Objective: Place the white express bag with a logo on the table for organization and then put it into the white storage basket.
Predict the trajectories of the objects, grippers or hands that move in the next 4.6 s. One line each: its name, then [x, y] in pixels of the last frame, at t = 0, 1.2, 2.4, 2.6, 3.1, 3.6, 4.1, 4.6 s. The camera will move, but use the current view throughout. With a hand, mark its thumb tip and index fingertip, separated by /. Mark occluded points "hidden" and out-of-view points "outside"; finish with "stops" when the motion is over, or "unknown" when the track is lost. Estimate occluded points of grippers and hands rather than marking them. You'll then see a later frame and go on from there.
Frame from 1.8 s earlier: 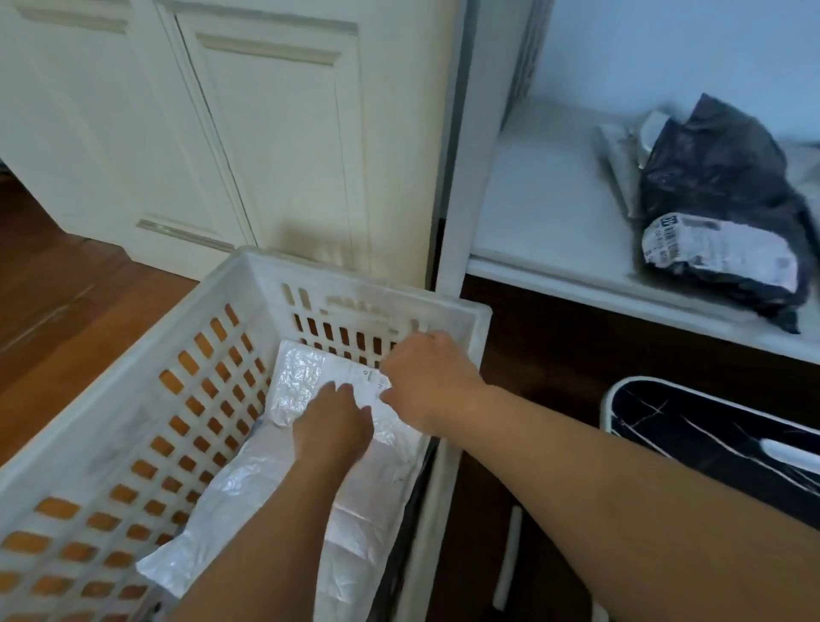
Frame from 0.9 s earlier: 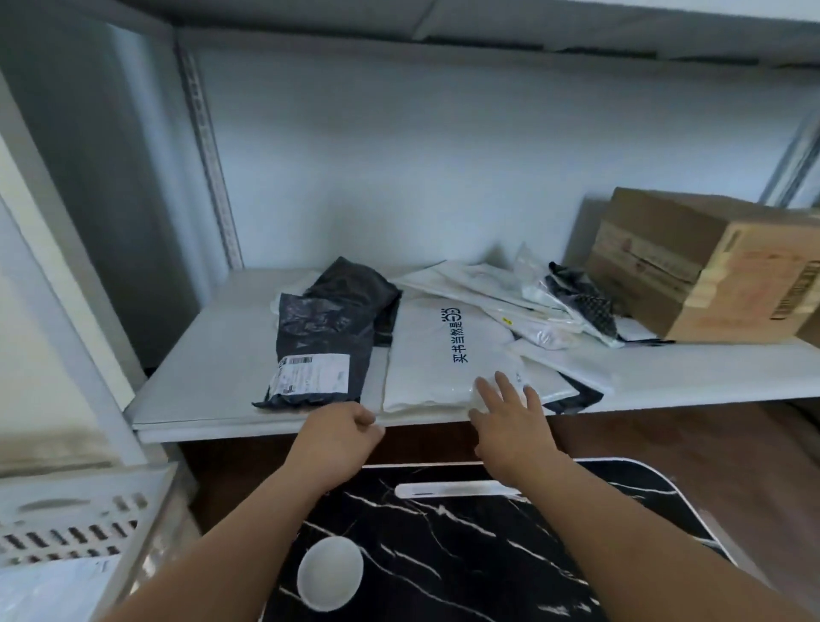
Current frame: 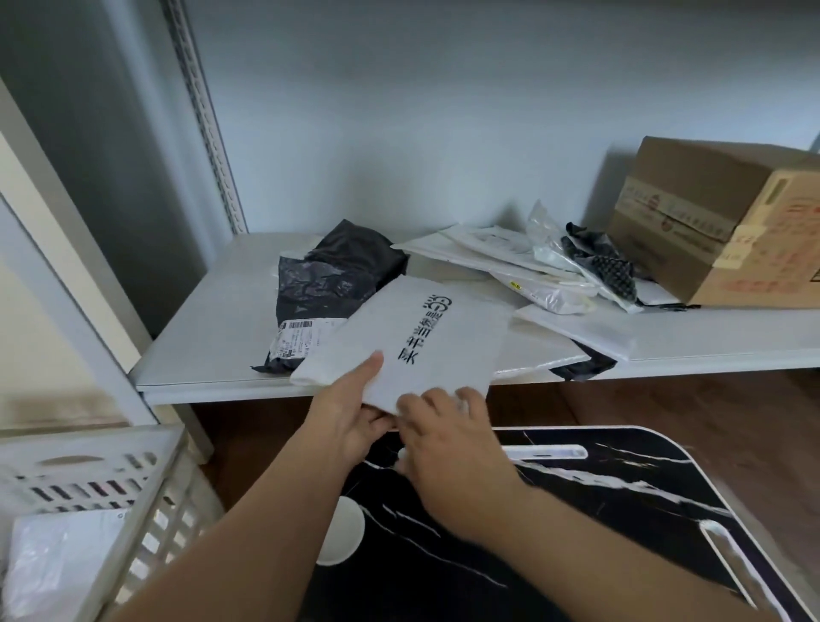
white express bag with black logo: [413, 341] [459, 603] [460, 596] [452, 565] [453, 565] [448, 613] outside outside
left hand: [387, 360]/[391, 368] [452, 584]/[443, 547] [352, 523]/[298, 514] [330, 512]/[321, 515] [288, 621]/[317, 621] [423, 580]/[418, 531] [429, 591]/[424, 542] [432, 595]/[420, 541]
right hand: [397, 472]/[405, 434] [469, 582]/[476, 532] [555, 529]/[609, 518] [573, 541]/[571, 528] outside/[601, 589] [446, 594]/[451, 534] [442, 601]/[452, 545] [469, 606]/[486, 538]

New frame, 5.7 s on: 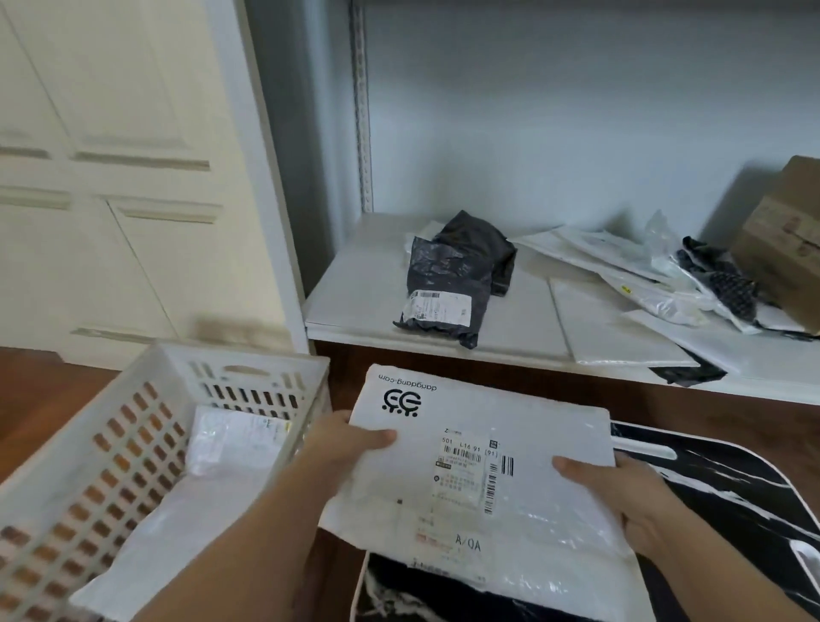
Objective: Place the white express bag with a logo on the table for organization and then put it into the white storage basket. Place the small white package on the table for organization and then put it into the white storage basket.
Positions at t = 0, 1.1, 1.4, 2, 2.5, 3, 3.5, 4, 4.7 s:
white express bag with black logo: [480, 487] [136, 469] [156, 469] [193, 463] [220, 471] [218, 484] [218, 485] [224, 465] [224, 465]
left hand: [397, 445]/[385, 433] [112, 456]/[103, 459] [140, 476]/[130, 483] [182, 488]/[186, 484] [202, 497]/[173, 531] [273, 490]/[251, 455] [271, 499]/[244, 473] [248, 425]/[232, 408] [524, 334]/[512, 312]
right hand: [552, 476]/[563, 461] [177, 450]/[228, 372] [194, 485]/[233, 434] [198, 556]/[204, 482] [252, 506]/[260, 469] [265, 476]/[268, 452] [256, 474]/[261, 454] [250, 434]/[256, 418] [610, 367]/[627, 343]

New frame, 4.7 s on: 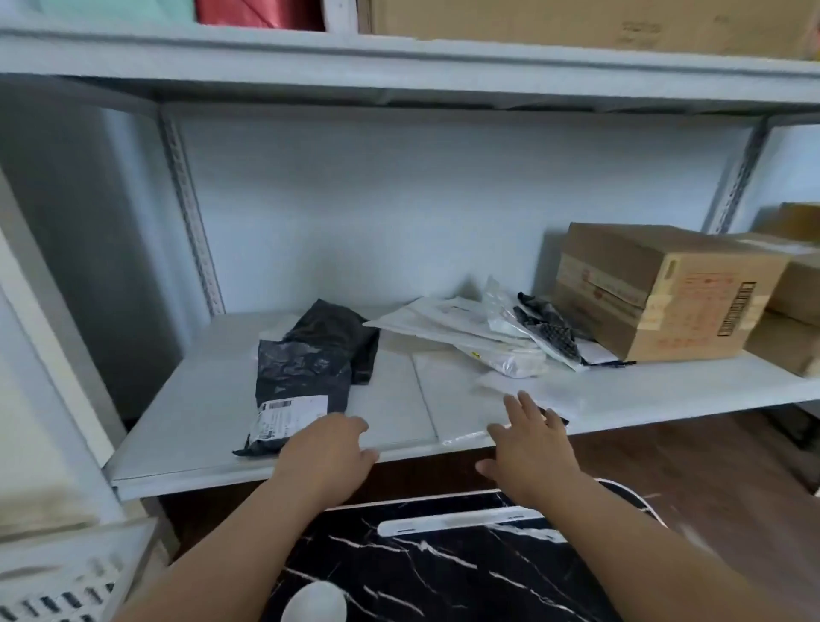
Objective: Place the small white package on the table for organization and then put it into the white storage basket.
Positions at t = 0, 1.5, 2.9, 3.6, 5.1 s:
small white package: [532, 391] outside [436, 597] outside outside
left hand: [380, 440]/[369, 414] outside/[369, 610] outside/[437, 611] [400, 582]/[380, 618] outside/[397, 599]
right hand: [472, 452]/[485, 419] outside [420, 593]/[421, 609] [447, 618]/[483, 554] outside/[414, 599]

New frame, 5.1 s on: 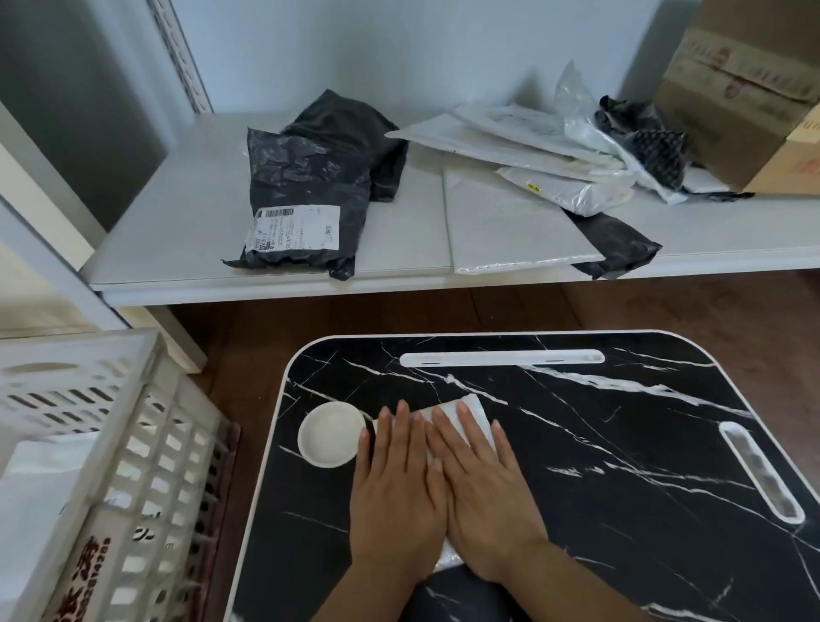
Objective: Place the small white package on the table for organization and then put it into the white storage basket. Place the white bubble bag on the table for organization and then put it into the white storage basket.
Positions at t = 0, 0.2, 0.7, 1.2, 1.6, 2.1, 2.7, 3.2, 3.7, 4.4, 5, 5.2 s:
small white package: [442, 475] [442, 478] [440, 482] [427, 504] [102, 412] outside outside outside outside hidden hidden hidden
white bubble bag with shipping label: [512, 224] [512, 224] [512, 224] [512, 224] [512, 224] [512, 224] [512, 224] [512, 224] [512, 224] [512, 224] [512, 224] [508, 200]
left hand: [430, 456]/[411, 426] [433, 448]/[415, 439] [423, 461]/[411, 436] [396, 448]/[375, 456] [79, 368]/[76, 353] outside outside [94, 606]/[43, 589] [149, 596]/[94, 584] [84, 355]/[85, 369] [419, 270]/[421, 275] [417, 274]/[421, 278]
right hand: [437, 466]/[431, 427] [440, 465]/[434, 430] [436, 474]/[445, 434] [413, 469]/[433, 472] [65, 380]/[112, 352] outside [88, 558]/[102, 541] [86, 561]/[101, 542] [80, 551]/[91, 539] [163, 399]/[195, 356] [560, 254]/[542, 221] [585, 233]/[557, 240]

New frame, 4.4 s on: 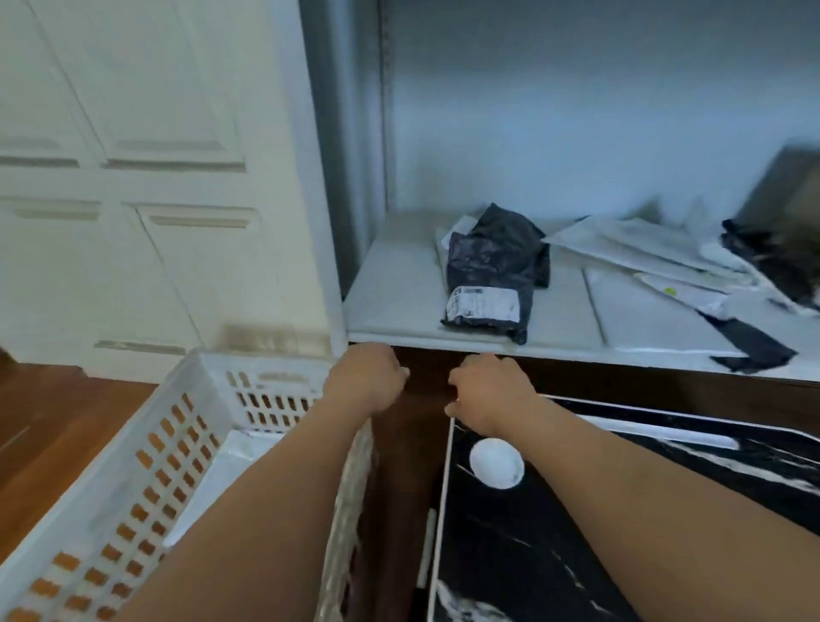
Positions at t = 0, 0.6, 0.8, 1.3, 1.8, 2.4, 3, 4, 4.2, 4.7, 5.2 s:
white bubble bag with shipping label: [651, 314] [651, 314] [674, 298] [622, 339] [624, 523] [615, 538] [609, 527] [696, 519] [697, 518] [667, 526] [658, 526]
left hand: [407, 363]/[394, 372] [610, 342]/[608, 346] [606, 345]/[607, 348] [591, 331]/[571, 331] [546, 488]/[499, 483] [636, 525]/[614, 497] [550, 466]/[524, 461] [592, 539]/[592, 502] [603, 529]/[605, 504] [553, 517]/[550, 511] [653, 511]/[642, 466]
right hand: [442, 400]/[450, 376] [729, 347]/[708, 318] [759, 333]/[728, 335] [780, 386]/[751, 387] [781, 548]/[792, 539] [648, 520]/[646, 491] [644, 504]/[649, 451] [609, 508]/[602, 490] [609, 505]/[607, 490] [588, 537]/[581, 510] [687, 502]/[686, 456]

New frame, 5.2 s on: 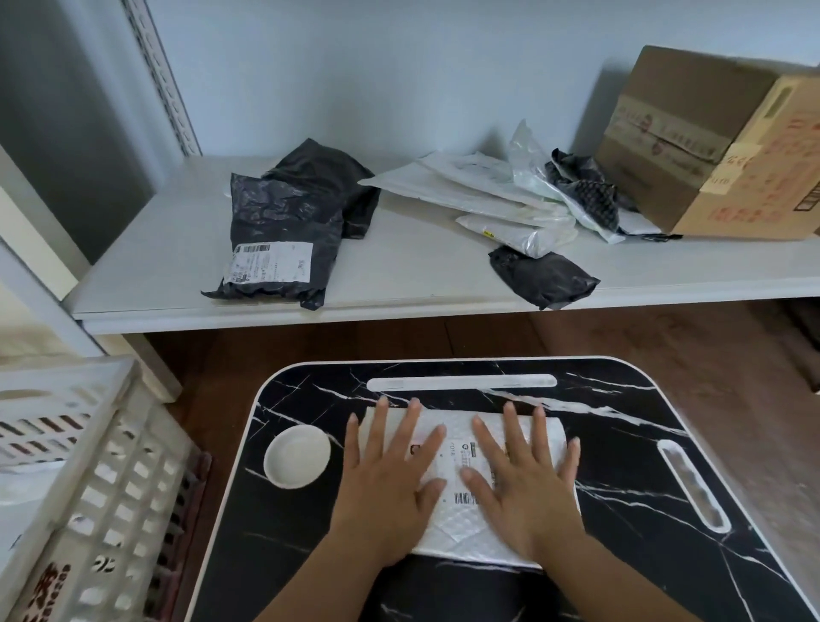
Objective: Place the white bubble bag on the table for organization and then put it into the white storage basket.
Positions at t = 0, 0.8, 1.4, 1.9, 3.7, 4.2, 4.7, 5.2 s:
white bubble bag with shipping label: [461, 483] [461, 481] [445, 485] outside outside outside hidden hidden
left hand: [440, 478]/[437, 428] [455, 476]/[446, 442] [354, 414]/[345, 413] outside outside outside [43, 414]/[51, 387] [419, 307]/[411, 295]
right hand: [467, 462]/[476, 409] [457, 470]/[464, 434] [508, 431]/[544, 432] [73, 415]/[96, 394] unknown

